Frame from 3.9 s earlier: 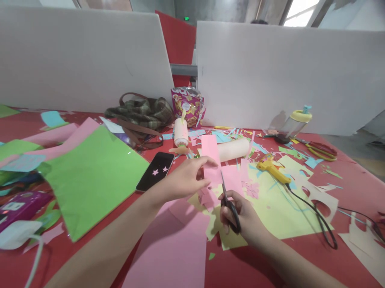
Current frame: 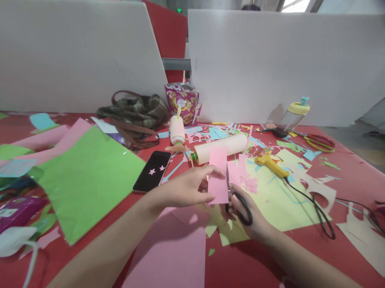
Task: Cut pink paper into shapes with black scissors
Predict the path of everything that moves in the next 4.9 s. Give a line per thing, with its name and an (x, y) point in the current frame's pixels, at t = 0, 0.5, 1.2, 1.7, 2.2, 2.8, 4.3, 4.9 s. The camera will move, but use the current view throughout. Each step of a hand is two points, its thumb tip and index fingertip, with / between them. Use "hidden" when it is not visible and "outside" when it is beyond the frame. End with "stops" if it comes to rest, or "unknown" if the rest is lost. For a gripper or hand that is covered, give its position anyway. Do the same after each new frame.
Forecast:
pink paper strip: (218, 175) (219, 175) (220, 175) (219, 176) (219, 176) (222, 185) stops
left hand: (211, 197)/(226, 180) (213, 196)/(225, 179) (214, 196)/(225, 178) (214, 197)/(225, 175) (214, 197)/(224, 171) (217, 209)/(229, 181) stops

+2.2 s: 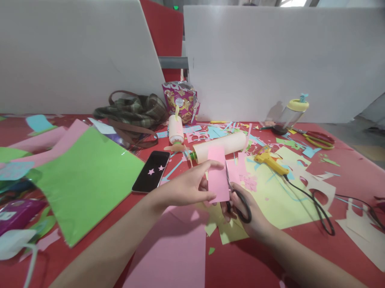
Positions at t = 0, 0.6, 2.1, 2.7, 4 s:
pink paper strip: (218, 174) (221, 184) (223, 184) (223, 184) (221, 189)
left hand: (213, 196)/(222, 170) (215, 208)/(228, 179) (219, 207)/(229, 180) (218, 207)/(229, 180) (214, 209)/(227, 183)

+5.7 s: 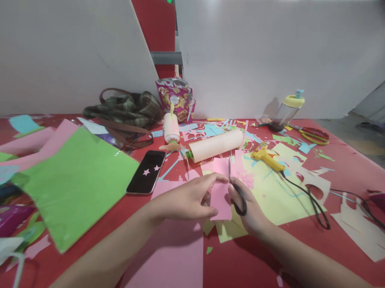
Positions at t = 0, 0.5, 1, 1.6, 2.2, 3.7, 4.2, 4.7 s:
black scissors: (233, 186) (232, 188) (230, 187) (248, 176) (247, 178) (230, 195) stops
pink paper strip: (221, 190) (219, 189) (213, 189) (215, 210) (214, 206) (204, 199) (207, 199) (209, 198)
left hand: (216, 212)/(228, 182) (214, 212)/(225, 181) (206, 210)/(221, 172) (197, 225)/(227, 210) (222, 189)/(220, 188) (212, 176)/(201, 185) (213, 176)/(203, 185) (214, 176)/(205, 185)
right hand: (228, 185)/(225, 188) (227, 185)/(224, 188) (225, 188)/(225, 188) (232, 184)/(240, 174) (231, 185)/(240, 176) (225, 198)/(216, 191) (226, 196)/(220, 196) (225, 195)/(221, 197)

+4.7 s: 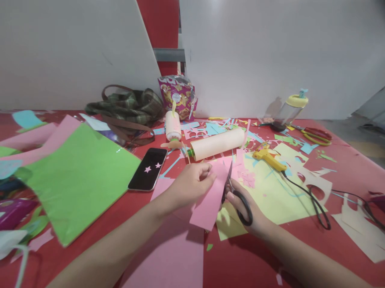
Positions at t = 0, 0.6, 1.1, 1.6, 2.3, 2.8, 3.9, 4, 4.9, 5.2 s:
black scissors: (232, 191) (231, 191) (229, 191) (229, 193) (224, 202) (221, 204) (221, 206) stops
pink paper strip: (211, 196) (208, 195) (203, 196) (200, 196) (181, 199) (176, 202) (173, 202) (173, 202) (178, 212) (177, 212)
left hand: (216, 174)/(206, 183) (214, 174)/(204, 182) (212, 174)/(199, 179) (210, 174)/(196, 179) (198, 180)/(183, 180) (194, 183)/(180, 182) (195, 184)/(181, 183) (196, 183)/(181, 183) (202, 196)/(189, 197) (201, 197)/(193, 202)
right hand: (226, 193)/(222, 195) (226, 194)/(225, 197) (225, 196)/(222, 192) (225, 200)/(220, 193) (220, 211)/(217, 204) (219, 215)/(215, 209) (219, 219)/(215, 210) (223, 218)/(214, 209) (225, 221)/(218, 215) (223, 222)/(217, 214)

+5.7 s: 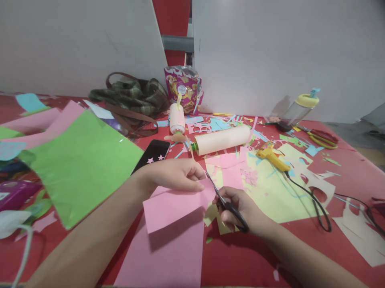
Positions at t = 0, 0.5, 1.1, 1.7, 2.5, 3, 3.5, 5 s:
black scissors: (222, 202) (233, 188) (236, 186) (232, 186) (226, 193) (225, 193) (226, 192) (224, 200)
pink paper strip: (177, 202) (188, 215) (193, 202) (195, 195) (195, 185) (196, 185) (196, 185) (184, 189)
left hand: (202, 190)/(190, 185) (209, 201)/(198, 196) (219, 188)/(209, 198) (215, 178)/(211, 187) (212, 171)/(212, 181) (212, 171)/(212, 181) (213, 170)/(211, 180) (203, 179)/(198, 186)
right hand: (221, 218)/(217, 205) (219, 201)/(225, 186) (224, 193)/(230, 181) (221, 191)/(225, 182) (231, 209)/(218, 193) (228, 203)/(219, 195) (228, 202)/(220, 195) (227, 213)/(216, 203)

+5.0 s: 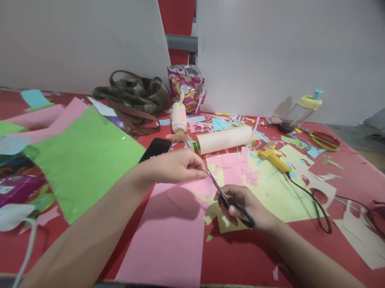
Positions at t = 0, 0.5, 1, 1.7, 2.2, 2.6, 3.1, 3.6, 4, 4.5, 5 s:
black scissors: (225, 198) (226, 199) (224, 200) (231, 190) (239, 181) (240, 181) (238, 180) (246, 175) (229, 176) (231, 173) (231, 173)
pink paper strip: (186, 186) (187, 186) (185, 187) (189, 183) (203, 172) (215, 182) (210, 181) (194, 171) (186, 172) (183, 180) (195, 174)
rounded pink paper piece: hidden hidden hidden hidden hidden hidden (221, 183) (228, 174) (209, 196) (209, 196) hidden
left hand: (205, 177)/(200, 184) (204, 176)/(205, 181) (203, 179)/(202, 183) (204, 174)/(211, 169) (212, 156)/(208, 161) (218, 163)/(214, 167) (213, 166)/(206, 170) (192, 159)/(190, 167) (189, 162)/(189, 169) (188, 164)/(199, 165) (194, 159)/(201, 166)
right hand: (228, 212)/(218, 202) (229, 212)/(218, 203) (228, 218)/(218, 207) (236, 201)/(223, 193) (225, 188)/(231, 177) (225, 189)/(232, 177) (225, 189)/(231, 176) (233, 181)/(239, 170) (230, 183)/(231, 168) (218, 205)/(213, 188) (217, 218)/(205, 202)

